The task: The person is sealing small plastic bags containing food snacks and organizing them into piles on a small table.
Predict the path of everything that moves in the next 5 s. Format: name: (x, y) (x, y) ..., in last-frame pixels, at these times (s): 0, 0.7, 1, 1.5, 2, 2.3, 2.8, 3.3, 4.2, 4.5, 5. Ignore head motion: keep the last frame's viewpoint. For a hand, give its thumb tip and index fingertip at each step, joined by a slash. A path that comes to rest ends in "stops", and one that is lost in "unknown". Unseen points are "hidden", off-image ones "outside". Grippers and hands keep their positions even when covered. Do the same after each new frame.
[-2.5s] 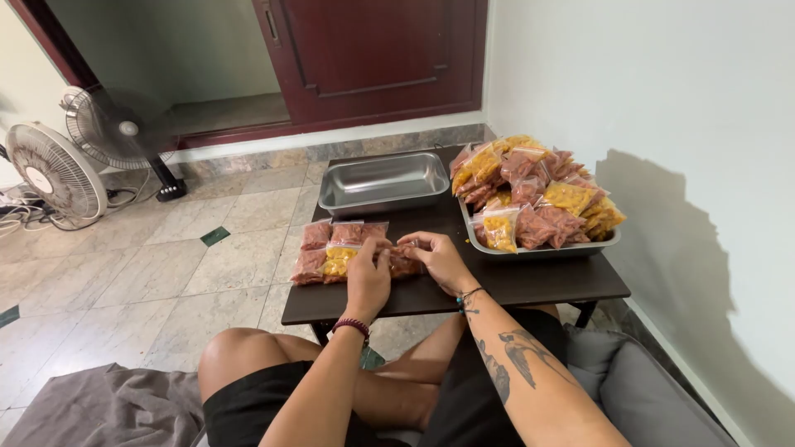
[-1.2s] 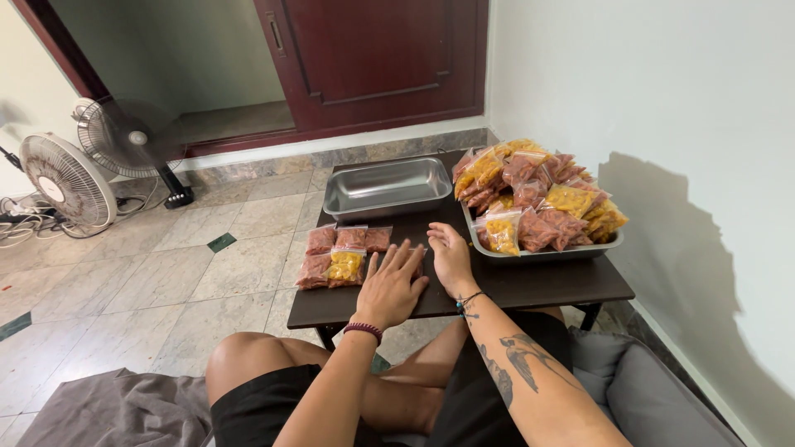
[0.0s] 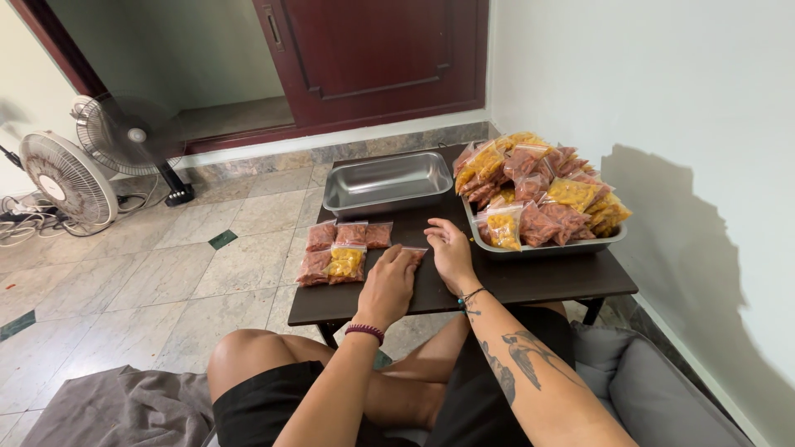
small zip bag of reddish snacks: (411, 258) (338, 237) (278, 230) (317, 254) hidden hidden hidden hidden hidden hidden hidden
small zip bag of reddish snacks: (525, 163) (525, 163) (525, 163) (525, 163) (525, 163) (525, 163) (525, 163) (522, 147) (465, 147) (449, 171) (435, 192)
left hand: (414, 267)/(415, 259) (326, 238)/(324, 236) (278, 221)/(286, 232) (316, 254)/(310, 257) (347, 261)/(338, 248) (360, 267)/(353, 250) (355, 265)/(351, 250) stops
right hand: (430, 237)/(427, 220) (431, 237)/(427, 221) (429, 239)/(426, 221) (427, 239)/(425, 221) (427, 241)/(425, 222) (428, 240)/(426, 221) (427, 233)/(415, 221) (496, 176)/(507, 144) (477, 142)/(478, 147) (450, 168)/(458, 164) (442, 187)/(443, 187)

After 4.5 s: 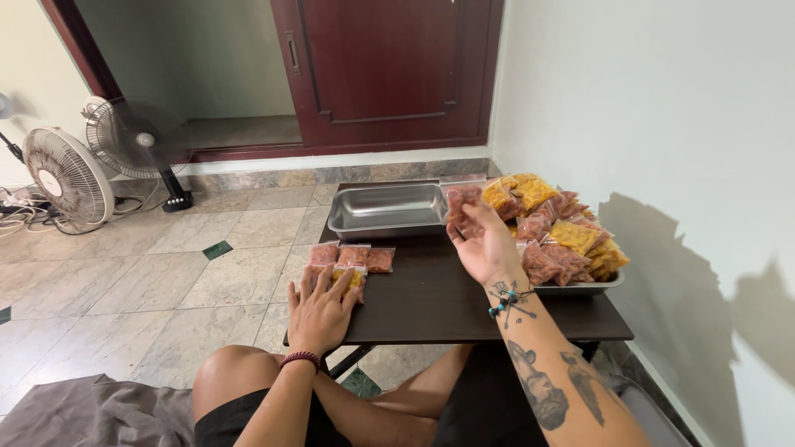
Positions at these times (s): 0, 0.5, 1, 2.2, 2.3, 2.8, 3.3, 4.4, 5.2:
small zip bag of reddish snacks: (463, 205) (447, 224) (438, 243) (435, 262) (433, 264) (434, 269) (436, 258) (425, 268) (408, 276)
left hand: (358, 290)/(352, 273) (358, 290)/(352, 274) (359, 290)/(352, 273) (359, 285)/(355, 265) (360, 286)/(356, 266) (361, 285)/(356, 266) (361, 285)/(355, 265) (361, 284)/(352, 261) (402, 280)/(401, 280)
right hand: (464, 202)/(472, 199) (453, 220)/(454, 219) (441, 237)/(439, 235) (427, 261)/(427, 252) (425, 261)/(425, 254) (424, 262)/(424, 256) (422, 264)/(423, 251) (424, 258)/(420, 259) (410, 277)/(409, 267)

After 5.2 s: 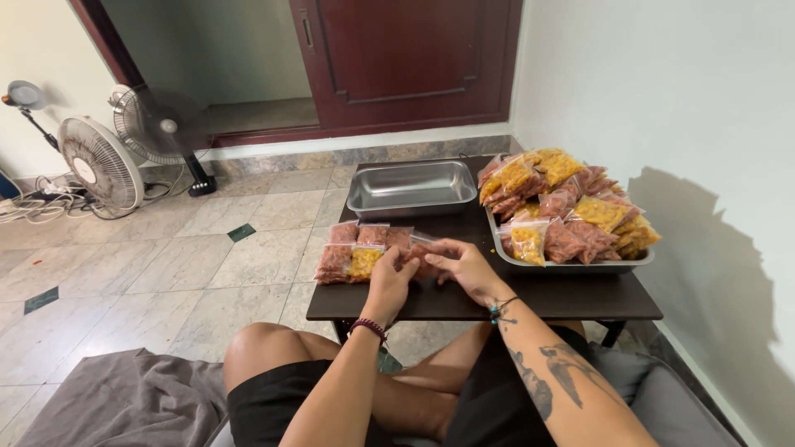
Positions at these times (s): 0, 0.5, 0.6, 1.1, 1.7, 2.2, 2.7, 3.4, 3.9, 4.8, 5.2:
small zip bag of reddish snacks: (420, 256) (420, 259) (420, 257) (420, 260) (421, 259) (424, 259) (428, 269) (428, 269) (428, 275) (427, 274) (431, 269)
left hand: (415, 260)/(413, 260) (427, 275)/(418, 254) (424, 271)/(416, 254) (422, 274)/(411, 242) (423, 268)/(423, 268) (417, 270)/(413, 254) (412, 269)/(413, 250) (415, 270)/(415, 263) (416, 268)/(417, 263) (425, 275)/(424, 271) (408, 285)/(415, 238)
right hand: (422, 257)/(421, 247) (431, 256)/(429, 253) (432, 258)/(430, 253) (430, 259)/(428, 247) (431, 263)/(431, 251) (430, 265)/(429, 252) (428, 262)/(424, 254) (427, 263)/(425, 252) (425, 265)/(423, 253) (427, 261)/(424, 255) (452, 273)/(435, 231)

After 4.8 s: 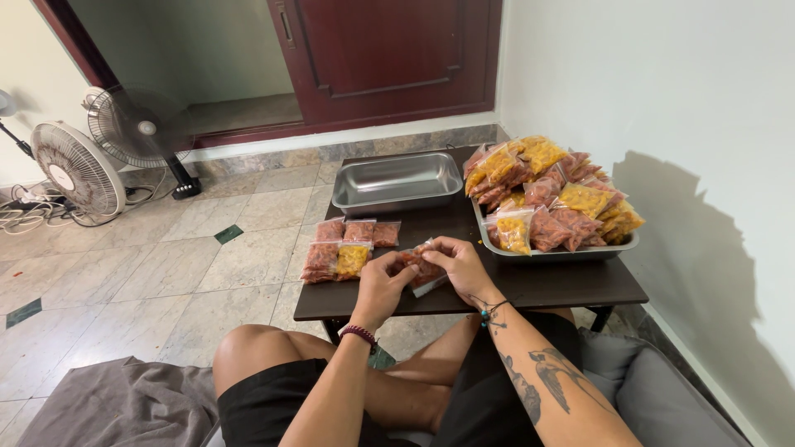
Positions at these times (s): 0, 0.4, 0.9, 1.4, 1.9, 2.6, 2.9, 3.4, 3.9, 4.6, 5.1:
small zip bag of reddish snacks: (421, 267) (425, 262) (428, 257) (421, 255) (422, 257) (425, 261) (400, 250) (360, 252) hidden hidden (351, 254)
left hand: (419, 268)/(418, 264) (402, 279)/(407, 231) (461, 288)/(441, 250) (459, 288)/(446, 263) (452, 285)/(442, 260) (425, 269)/(429, 272) (397, 247)/(404, 250) (355, 259)/(354, 254) (378, 253)/(364, 222) (400, 265)/(378, 230) (421, 282)/(419, 268)
right hand: (420, 254)/(417, 248) (446, 265)/(427, 223) (457, 261)/(444, 225) (455, 258)/(443, 227) (455, 257)/(443, 228) (453, 257)/(444, 228) (451, 258)/(442, 230) (451, 258)/(442, 231) (452, 257)/(442, 231) (450, 258)/(441, 232) (441, 259)/(424, 243)

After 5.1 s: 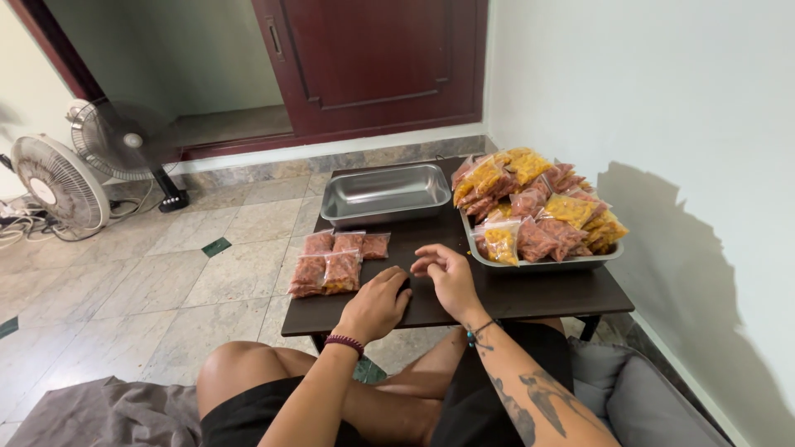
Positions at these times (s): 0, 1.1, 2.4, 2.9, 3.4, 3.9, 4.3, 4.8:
small zip bag of reddish snacks: (535, 242) (531, 234) (409, 264) (400, 266) (401, 270) (401, 274) (410, 269) (409, 275)
left hand: (411, 293)/(409, 279) (404, 292)/(404, 278) (397, 277)/(389, 276) (395, 274)/(383, 246) (396, 275)/(388, 249) (390, 280)/(392, 254) (407, 286)/(396, 275) (400, 283)/(396, 276)
right hand: (430, 270)/(412, 254) (526, 252)/(535, 243) (415, 266)/(415, 253) (412, 273)/(413, 262) (414, 277)/(411, 269) (398, 281)/(400, 270) (410, 267)/(410, 262) (412, 269)/(411, 260)

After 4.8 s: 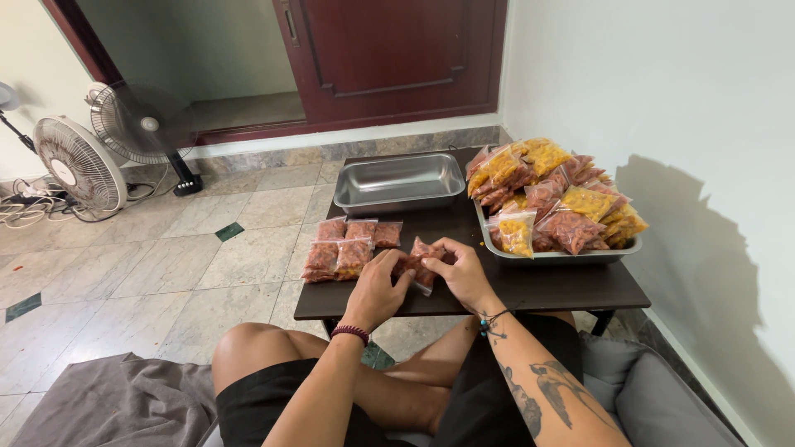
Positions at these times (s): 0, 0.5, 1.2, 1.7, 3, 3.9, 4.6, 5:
small zip bag of reddish snacks: (422, 264) (422, 261) (418, 260) (431, 256) (416, 232) (411, 249) (408, 249) (413, 261)
left hand: (413, 273)/(409, 265) (416, 274)/(409, 266) (415, 271)/(407, 251) (419, 276)/(408, 249) (408, 246)/(404, 241) (405, 261)/(403, 251) (408, 261)/(405, 250) (405, 269)/(415, 257)
right hand: (426, 259)/(425, 250) (428, 257)/(424, 247) (427, 266)/(428, 252) (430, 266)/(424, 249) (412, 241)/(411, 228) (416, 261)/(417, 247) (415, 259)/(415, 246) (418, 262)/(416, 241)

